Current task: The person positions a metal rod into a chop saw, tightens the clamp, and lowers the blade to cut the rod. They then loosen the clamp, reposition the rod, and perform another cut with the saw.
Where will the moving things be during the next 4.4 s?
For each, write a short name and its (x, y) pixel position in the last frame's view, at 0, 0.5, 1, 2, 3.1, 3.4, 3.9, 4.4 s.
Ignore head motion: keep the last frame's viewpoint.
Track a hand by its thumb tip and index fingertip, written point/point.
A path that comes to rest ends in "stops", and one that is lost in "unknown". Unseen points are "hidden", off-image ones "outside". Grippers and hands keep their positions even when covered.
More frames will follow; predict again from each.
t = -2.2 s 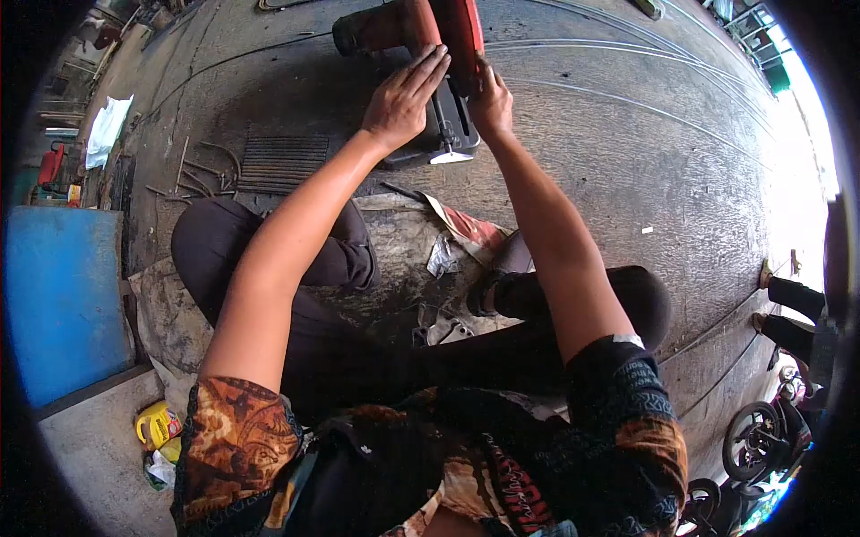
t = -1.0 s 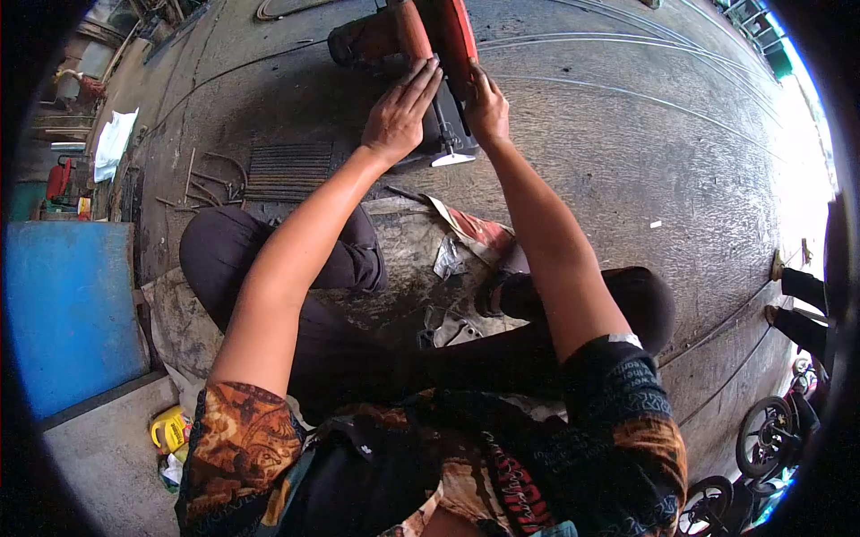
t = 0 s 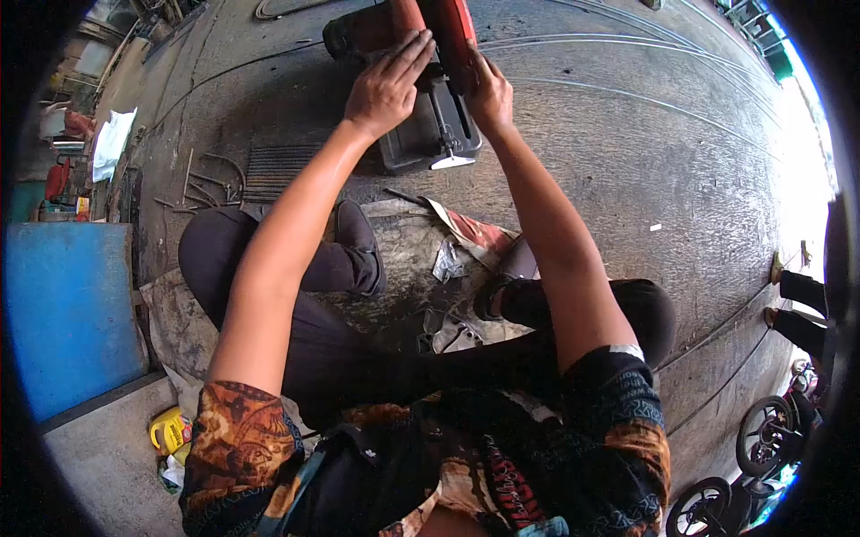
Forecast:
red chop saw head: (414, 24) (420, 3) (427, 11) (440, 26) stops
long steel rod: (551, 83) (551, 83) (551, 83) (551, 83) (502, 57) (506, 61) stops
left hand: (408, 79)/(436, 42) (407, 5)/outside unknown
right hand: (468, 70)/(469, 40) (461, 14)/outside unknown

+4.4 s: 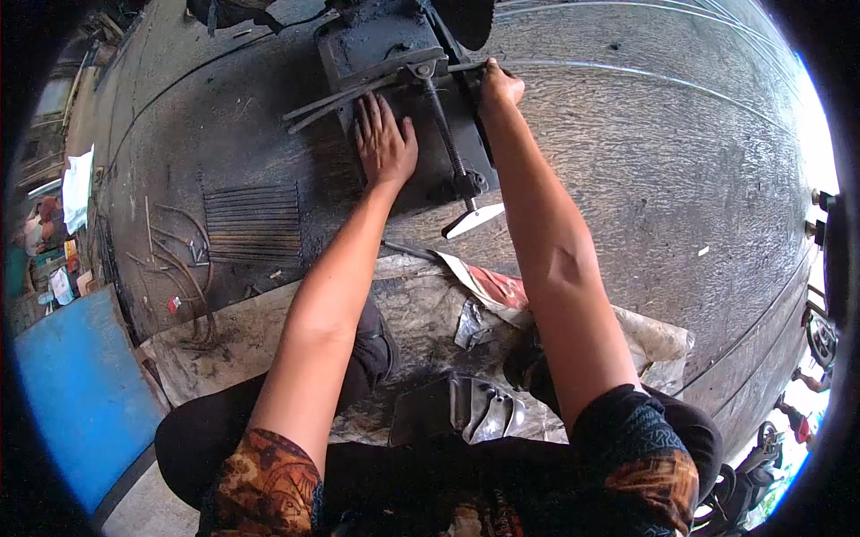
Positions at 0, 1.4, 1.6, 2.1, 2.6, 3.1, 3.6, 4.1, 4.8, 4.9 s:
short metal rod: (339, 105) (339, 105) (339, 105) (338, 99) (335, 93) (333, 103) (346, 118) (348, 115) (419, 244) (417, 246)
right hand: (488, 61)/(492, 72) (493, 58)/(498, 72) (495, 64)/(501, 73) (413, 96)/(418, 88) (358, 81)/(356, 85) (368, 76)/(363, 76) (363, 90)/(390, 100) (365, 106)/(382, 111) (456, 248)/(465, 246) (464, 255)/(482, 240)

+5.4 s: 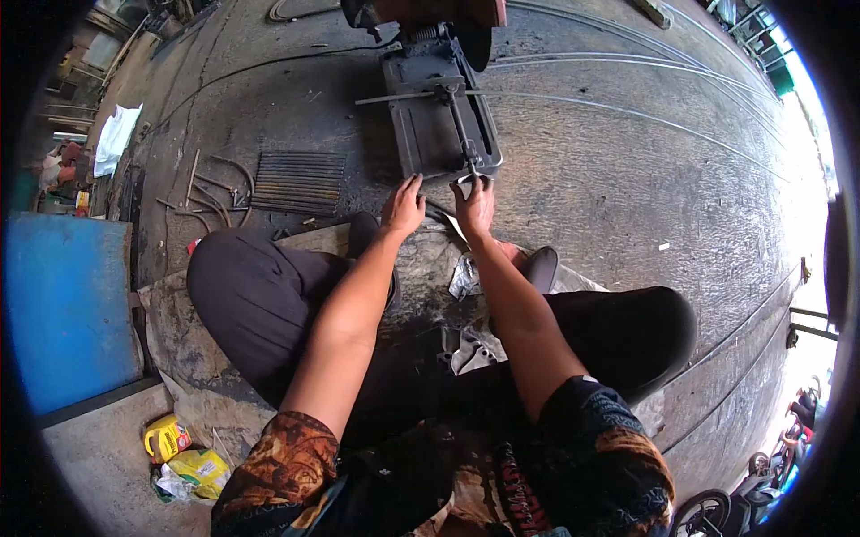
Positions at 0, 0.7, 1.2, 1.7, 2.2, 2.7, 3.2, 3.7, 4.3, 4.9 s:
left hand: (424, 196)/(420, 175) (440, 192)/(440, 172) (443, 183)/(442, 162) (455, 183)/(452, 179) (475, 177)/(466, 178) (449, 155)/(443, 161) (470, 173)/(459, 179) (446, 172)/(441, 160) (461, 181)/(455, 182) (458, 183)/(455, 179)
right hand: (455, 185)/(478, 171) (467, 187)/(486, 175) (481, 169)/(471, 175) (487, 174)/(484, 176) (468, 182)/(480, 182) (498, 160)/(512, 163) (498, 146)/(510, 153) (472, 181)/(486, 169) (482, 171)/(483, 170) (488, 162)/(509, 149)

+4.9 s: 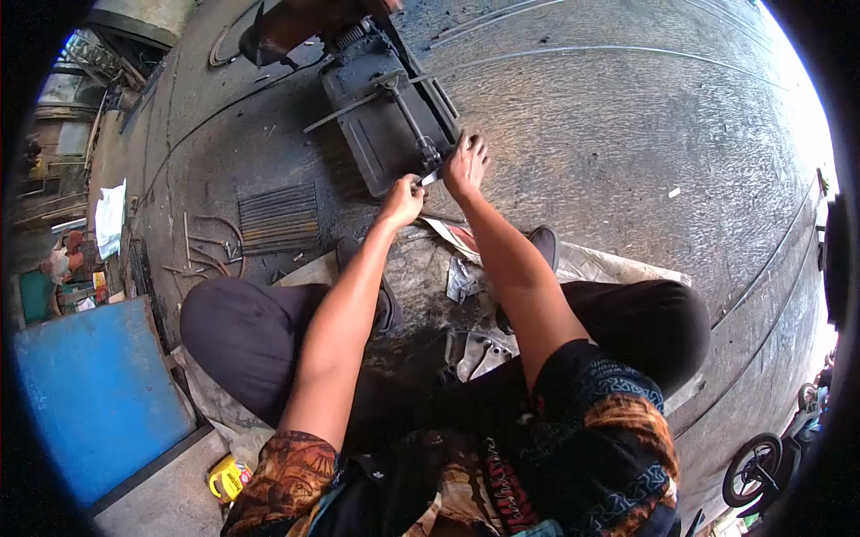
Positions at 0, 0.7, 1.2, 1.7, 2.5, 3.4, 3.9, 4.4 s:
red chop saw head: (322, 16) (322, 16) (322, 16) (322, 16) (322, 16) (322, 16) (322, 16) outside
left hand: (422, 187)/(420, 183) (419, 197)/(412, 194) (429, 178)/(425, 186) (392, 178)/(398, 177) (423, 188)/(423, 183) (420, 186)/(407, 180) (363, 117)/(350, 104) outside
right hand: (451, 154)/(470, 133) (450, 164)/(444, 166) (448, 125)/(466, 126) (447, 165)/(468, 147) (454, 130)/(462, 132) (458, 141)/(477, 139) (401, 65)/(414, 45) outside

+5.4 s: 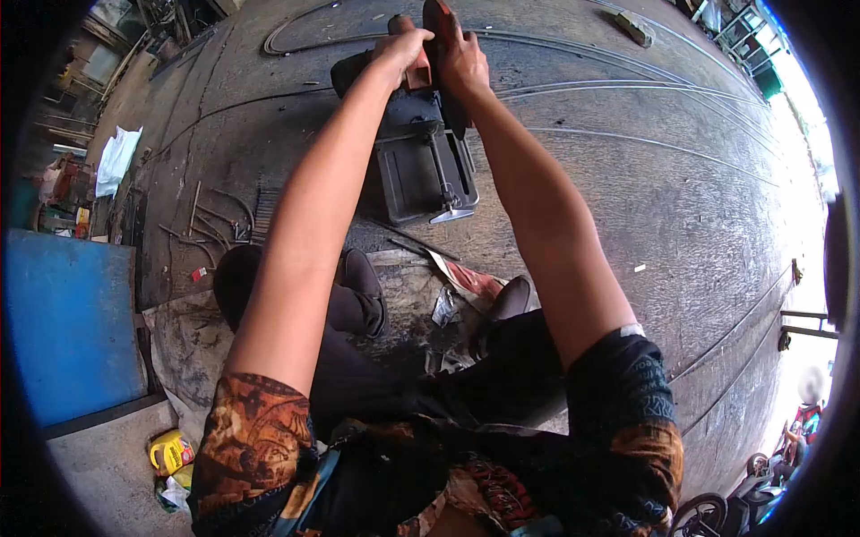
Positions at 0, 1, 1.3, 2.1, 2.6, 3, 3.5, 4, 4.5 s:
red chop saw head: (417, 56) (414, 69) (414, 75) (415, 86) stops
left hand: (430, 36)/(418, 44) (433, 62)/(422, 69) (437, 73)/(428, 89) (442, 113)/(434, 132) (444, 122)/(435, 140) stops
right hand: (430, 44)/(444, 4) (436, 62)/(457, 28) (445, 77)/(459, 40) (455, 106)/(465, 73) (456, 115)/(465, 81) (451, 115)/(465, 81) (452, 122)/(467, 83) (453, 124)/(466, 84) (449, 116)/(459, 66)

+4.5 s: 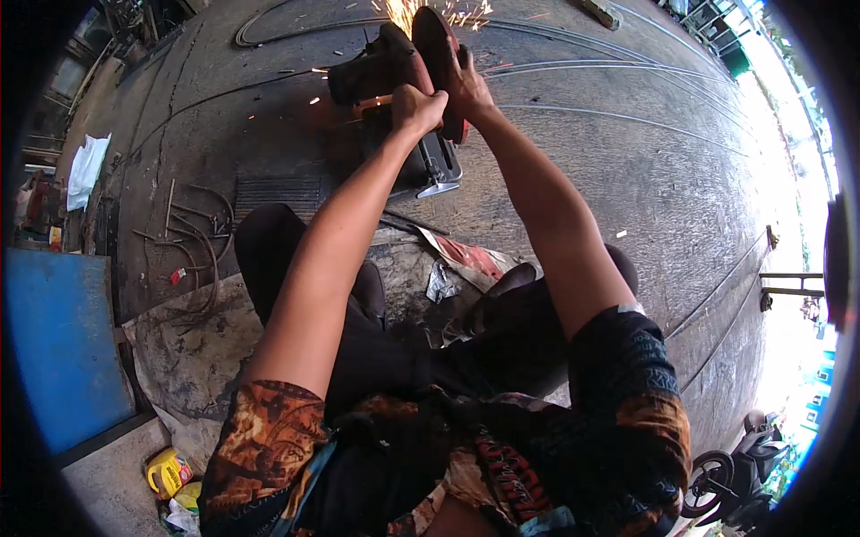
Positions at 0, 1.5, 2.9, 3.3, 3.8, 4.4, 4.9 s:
right hand: (442, 86)/(453, 39) (447, 84)/(454, 59) (445, 88)/(457, 49) stops

